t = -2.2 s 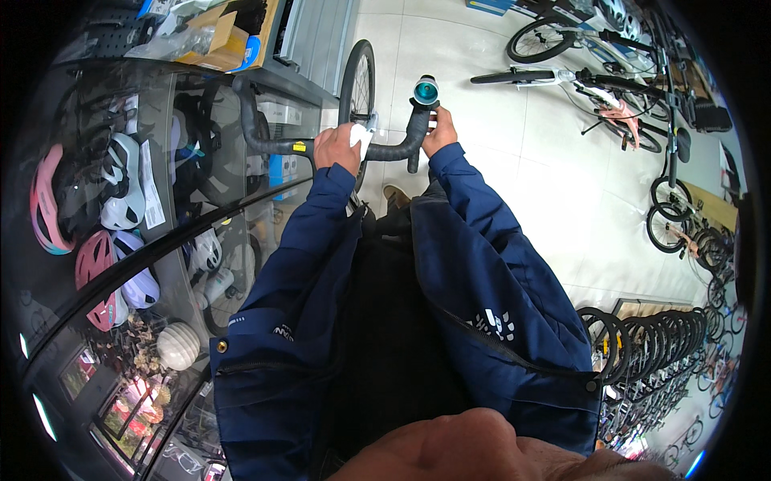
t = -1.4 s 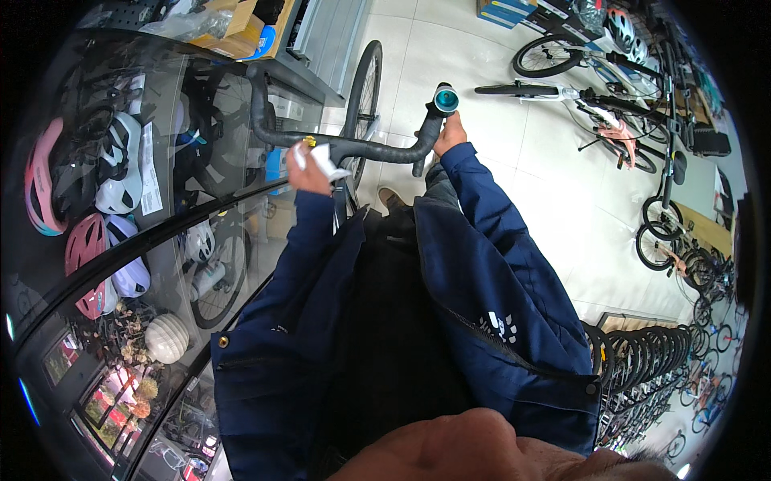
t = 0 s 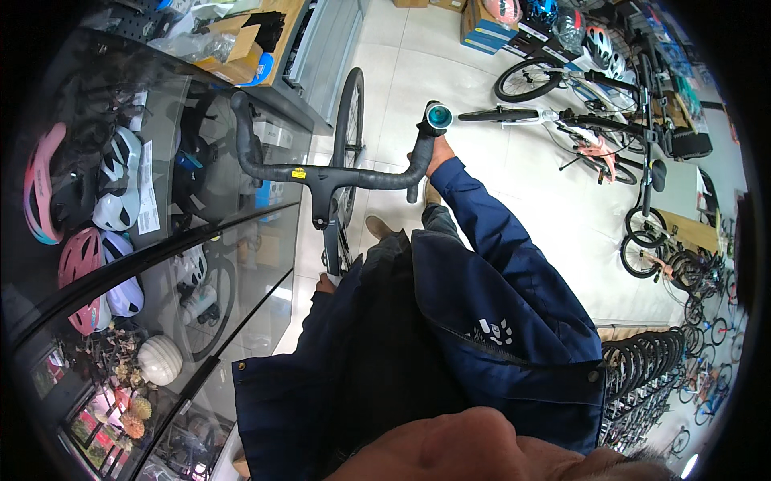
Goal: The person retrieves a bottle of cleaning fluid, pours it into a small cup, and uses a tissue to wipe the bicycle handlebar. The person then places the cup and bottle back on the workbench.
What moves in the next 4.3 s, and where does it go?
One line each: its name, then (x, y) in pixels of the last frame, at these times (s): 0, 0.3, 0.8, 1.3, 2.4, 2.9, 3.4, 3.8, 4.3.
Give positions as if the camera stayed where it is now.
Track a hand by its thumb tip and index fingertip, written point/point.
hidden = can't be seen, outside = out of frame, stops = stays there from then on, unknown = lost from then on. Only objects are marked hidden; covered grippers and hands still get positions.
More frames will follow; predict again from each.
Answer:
black road bicycle: (323, 186) (323, 186) (330, 194) (328, 192) (350, 196) (347, 194) (337, 188) (341, 189) (342, 196)
left hand: (341, 278)/(325, 273) (333, 285)/(321, 285) (333, 295)/(321, 293) (333, 294)/(322, 291) unknown
right hand: (417, 134)/(418, 132) (414, 157)/(429, 129) (427, 165)/(449, 148) (436, 162)/(457, 145) (449, 149)/(465, 135) (445, 152)/(463, 138) (432, 154)/(447, 143) (426, 156)/(441, 140) (422, 156)/(436, 141)

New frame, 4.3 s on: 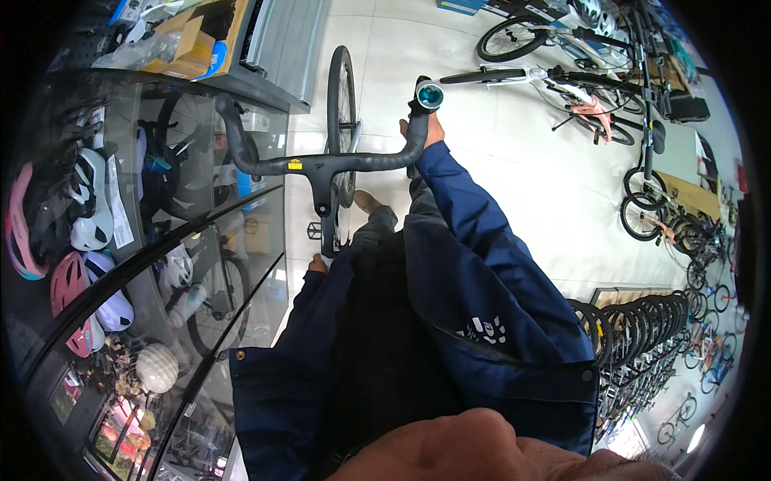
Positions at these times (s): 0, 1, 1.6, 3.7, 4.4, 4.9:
left hand: (322, 251)/(321, 260) (341, 156)/(342, 139) (350, 161)/(347, 148) stops
right hand: (399, 124)/(414, 107) (398, 118)/(414, 104) (396, 120)/(411, 103) (396, 96)/(415, 88) stops

